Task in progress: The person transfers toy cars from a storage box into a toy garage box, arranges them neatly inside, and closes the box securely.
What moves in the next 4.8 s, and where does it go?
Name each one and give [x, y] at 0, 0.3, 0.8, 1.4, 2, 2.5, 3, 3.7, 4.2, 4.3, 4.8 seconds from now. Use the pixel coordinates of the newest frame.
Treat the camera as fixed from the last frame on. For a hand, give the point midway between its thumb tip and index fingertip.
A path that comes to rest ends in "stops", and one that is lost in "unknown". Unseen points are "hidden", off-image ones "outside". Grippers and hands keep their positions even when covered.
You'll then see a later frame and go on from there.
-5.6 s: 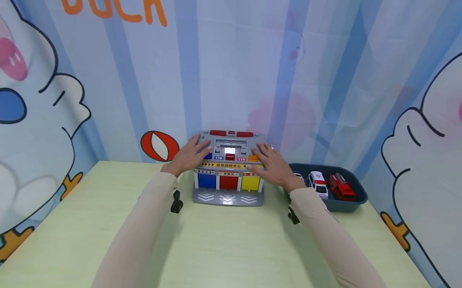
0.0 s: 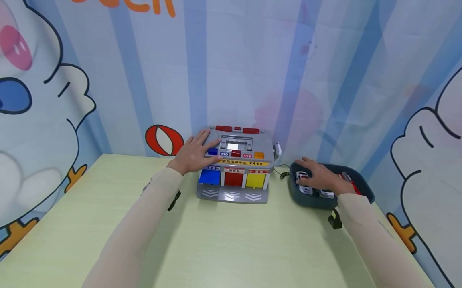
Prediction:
right hand: [290, 169] [290, 174] [291, 179] stops

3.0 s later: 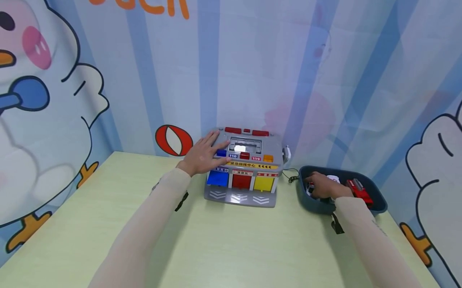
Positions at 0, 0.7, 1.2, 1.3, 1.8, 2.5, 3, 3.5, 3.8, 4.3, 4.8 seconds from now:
white and black toy police car: [310, 188] [310, 189] [310, 188] [311, 188] [315, 188] [316, 184] [308, 186] [298, 192] [292, 193] [278, 199] [264, 204]
right hand: [301, 185] [301, 186] [302, 186] [302, 186] [303, 185] [300, 182] [293, 187] [285, 192] [280, 195] [268, 200] [256, 206]

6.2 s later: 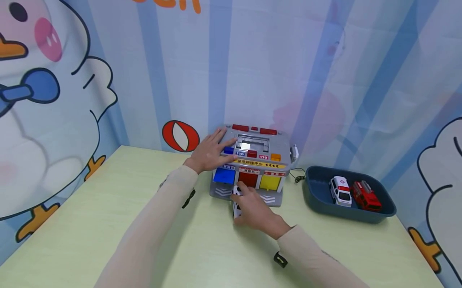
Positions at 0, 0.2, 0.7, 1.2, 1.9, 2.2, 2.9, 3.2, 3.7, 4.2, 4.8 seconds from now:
white and black toy police car: [237, 202] [234, 201] [226, 198] [221, 197] [219, 198] [220, 197] [219, 195] [219, 193] [220, 191] [221, 188] [222, 187]
right hand: [230, 204] [228, 203] [220, 199] [216, 197] [215, 193] [217, 191] [219, 188] [219, 189] [222, 187] [220, 195] [221, 194]

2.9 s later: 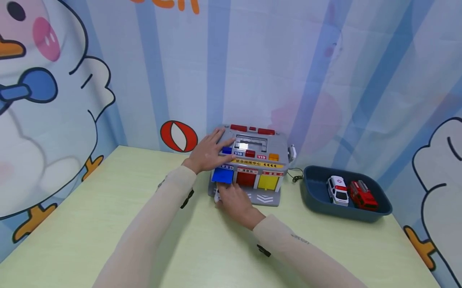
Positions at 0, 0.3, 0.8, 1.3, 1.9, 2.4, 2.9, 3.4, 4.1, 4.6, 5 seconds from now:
white and black toy police car: [217, 194] [217, 193] [219, 191] [220, 188] [220, 187] [221, 185] [222, 184] [222, 184] hidden hidden hidden
right hand: [217, 188] [217, 189] [221, 187] [219, 195] [220, 194] [222, 196] [222, 193] [218, 194] [216, 192] [215, 189] [217, 188]

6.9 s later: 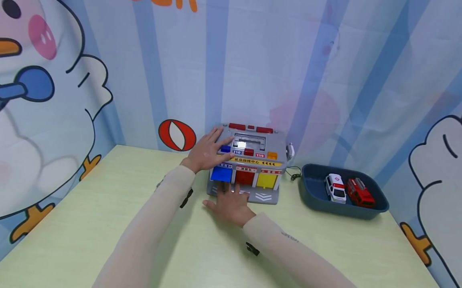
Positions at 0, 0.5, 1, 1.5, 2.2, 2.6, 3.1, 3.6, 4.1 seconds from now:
right hand: [212, 186] [215, 191] [224, 187] [217, 186] [214, 193] [215, 194] unknown

